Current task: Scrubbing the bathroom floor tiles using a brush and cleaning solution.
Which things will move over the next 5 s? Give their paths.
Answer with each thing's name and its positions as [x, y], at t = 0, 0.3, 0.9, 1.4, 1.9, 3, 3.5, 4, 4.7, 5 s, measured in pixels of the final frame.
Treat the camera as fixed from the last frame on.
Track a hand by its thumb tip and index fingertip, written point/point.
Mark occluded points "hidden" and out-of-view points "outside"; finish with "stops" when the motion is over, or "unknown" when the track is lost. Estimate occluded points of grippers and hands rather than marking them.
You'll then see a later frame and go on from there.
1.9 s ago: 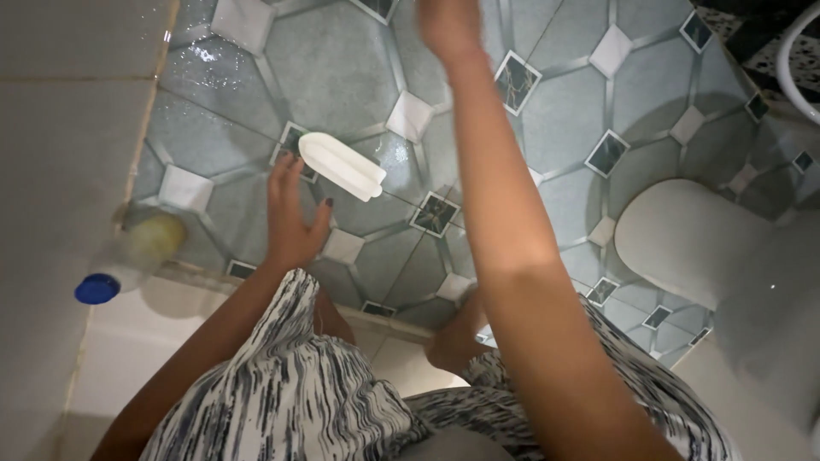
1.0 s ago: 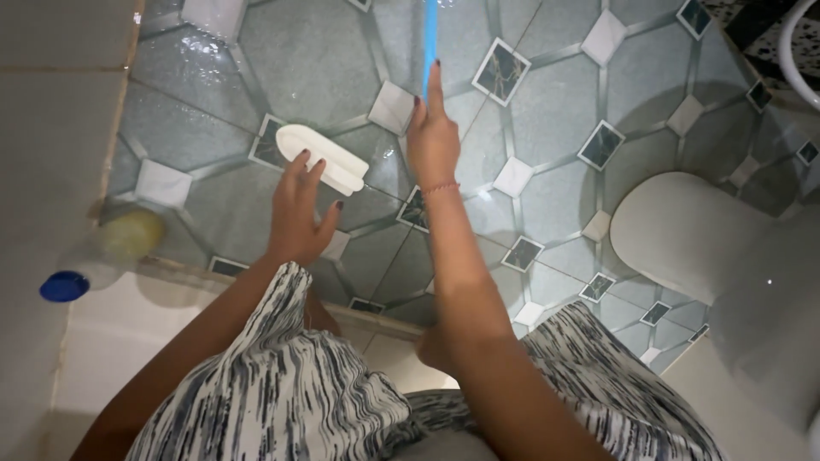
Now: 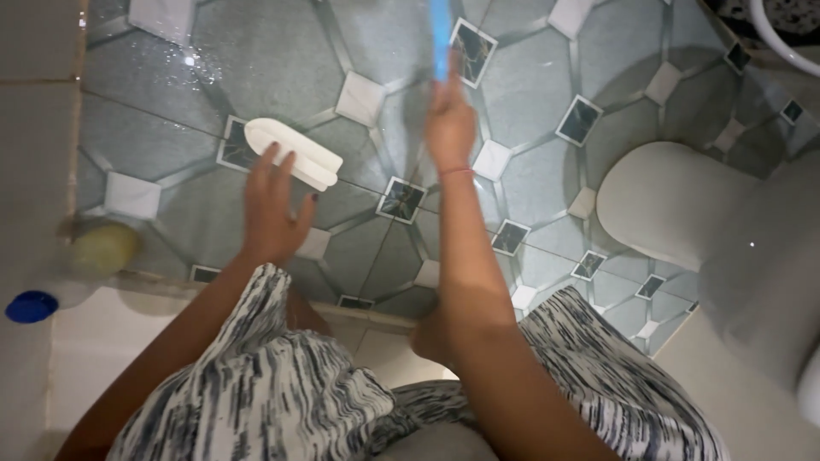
white scrub brush: [295, 152] [295, 152] [295, 152] [295, 152] [295, 152] [282, 145] [528, 40] [440, 62] [380, 69] [405, 55]
long blue-handled toilet brush: [441, 32] [434, 35] [434, 34] [437, 48] [465, 42] [217, 115] [214, 100] [256, 95] [220, 95] [163, 105]
left hand: [310, 198]/[291, 155] [316, 200]/[297, 157] [317, 201]/[298, 158] [314, 201]/[295, 158] [311, 203]/[290, 160] [247, 154]/[235, 136] [241, 164]/[226, 143] [263, 159]/[250, 131] [234, 153]/[221, 126] [194, 167]/[171, 138]
right hand: [434, 88]/[453, 56] [436, 101]/[461, 69] [431, 78]/[447, 43] [418, 94]/[440, 61] [436, 87]/[459, 61] [285, 171]/[278, 133] [496, 54]/[540, 27] [438, 102]/[462, 78] [401, 106]/[409, 77] [394, 94]/[428, 61]

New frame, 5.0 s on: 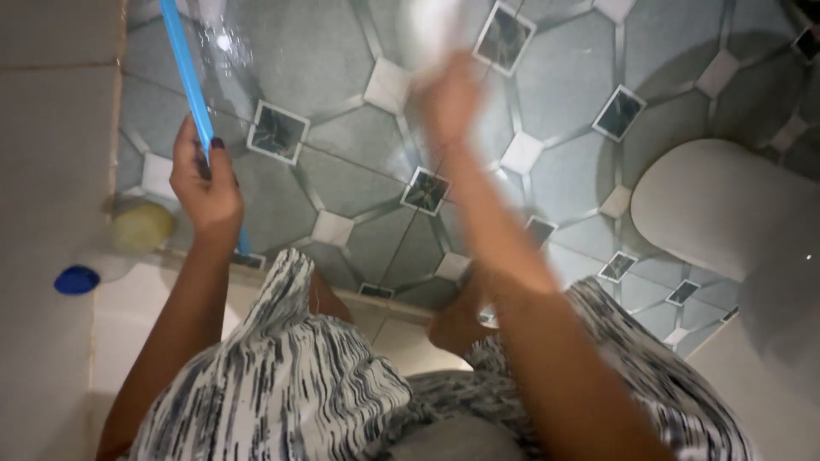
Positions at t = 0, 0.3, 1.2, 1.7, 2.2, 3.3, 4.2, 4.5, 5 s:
white scrub brush: [433, 31] [272, 167] [530, 48] [441, 76] hidden [590, 101] [567, 97] [348, 118] [457, 55]
long blue-handled toilet brush: [188, 79] [215, 75] [294, 85] [339, 73] [329, 85] [255, 63] [290, 89] [319, 84] [244, 85]
left hand: [217, 143]/[196, 113] [229, 130]/[212, 97] [280, 154]/[279, 125] [310, 145]/[309, 116] [296, 165]/[298, 138] [263, 144]/[250, 110] [281, 167]/[274, 136] [298, 159]/[294, 127] [257, 164]/[243, 135]
right hand: [420, 73]/[457, 37] [270, 180]/[259, 160] [507, 72]/[551, 45] [444, 116]/[466, 94] unknown

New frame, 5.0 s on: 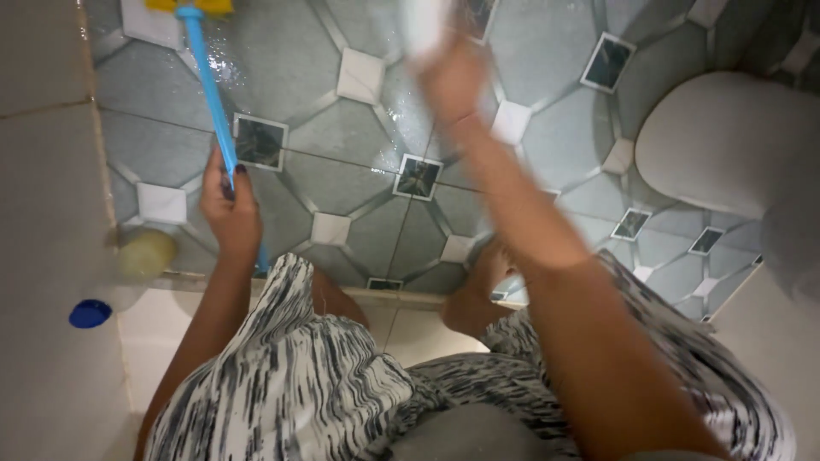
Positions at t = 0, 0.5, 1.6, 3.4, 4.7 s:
white scrub brush: [427, 26] hidden hidden hidden [366, 86]
long blue-handled toilet brush: [211, 92] [184, 99] [108, 109] [118, 80] hidden
left hand: [240, 170]/[221, 143] [222, 165]/[197, 139] [169, 170]/[135, 135] [199, 185]/[173, 158] [503, 88]/outside

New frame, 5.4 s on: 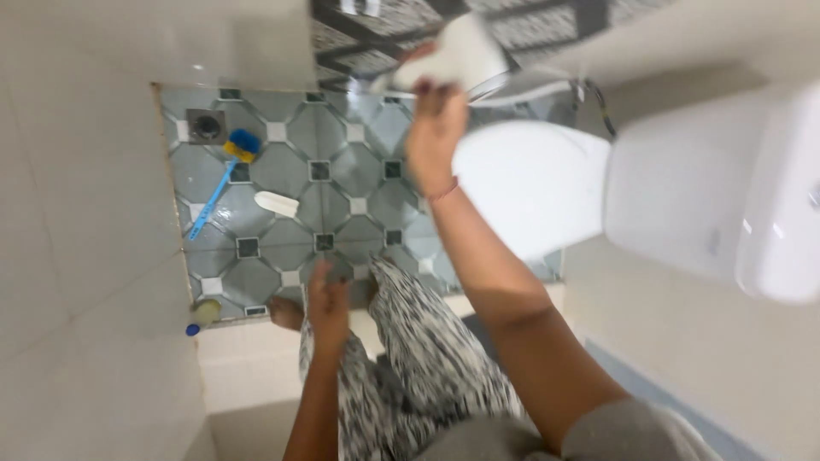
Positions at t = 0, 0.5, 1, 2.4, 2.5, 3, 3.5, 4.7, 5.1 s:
white bidet sprayer with hose: [448, 61] [378, 298] [372, 332] [438, 326] [431, 340] [383, 358] [381, 346] [415, 355] [467, 325]
left hand: [345, 285]/[326, 263] [373, 295]/[349, 262] [365, 310]/[343, 297] [399, 303]/[397, 295] [399, 316]/[396, 308] [388, 352]/[389, 342] [408, 329]/[408, 319] [417, 339]/[419, 353] [443, 351]/[446, 357]
right hand: [431, 88]/[428, 81] [378, 310]/[366, 296] [370, 359]/[368, 314] [451, 333]/[449, 325] [445, 348]/[440, 340] [403, 365]/[396, 354] [397, 352]/[389, 340] [428, 375]/[418, 349] [470, 339]/[468, 314]

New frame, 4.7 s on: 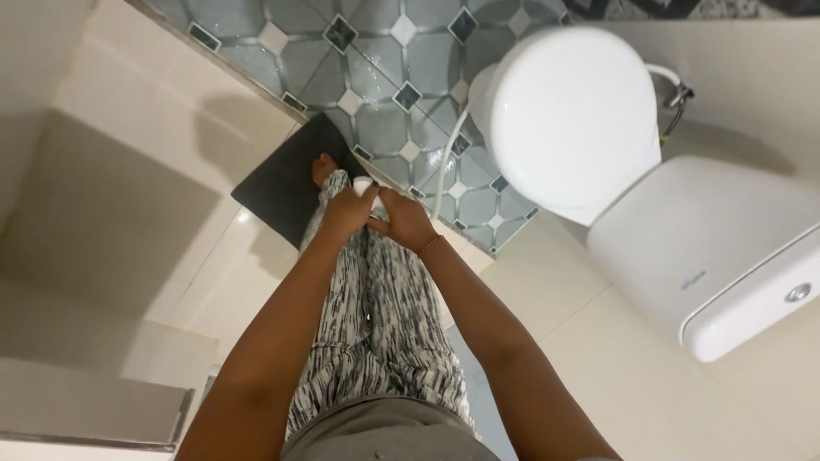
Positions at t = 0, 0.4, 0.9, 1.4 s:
white bidet sprayer with hose: [369, 196] [426, 214] [490, 134] [356, 165]
left hand: [377, 187]/[363, 204] [389, 219]/[382, 229] [396, 198]/[389, 193] [363, 190]/[366, 189]
right hand: [368, 223]/[377, 193] [421, 226]/[431, 207] [478, 142]/[496, 148] [360, 186]/[365, 160]

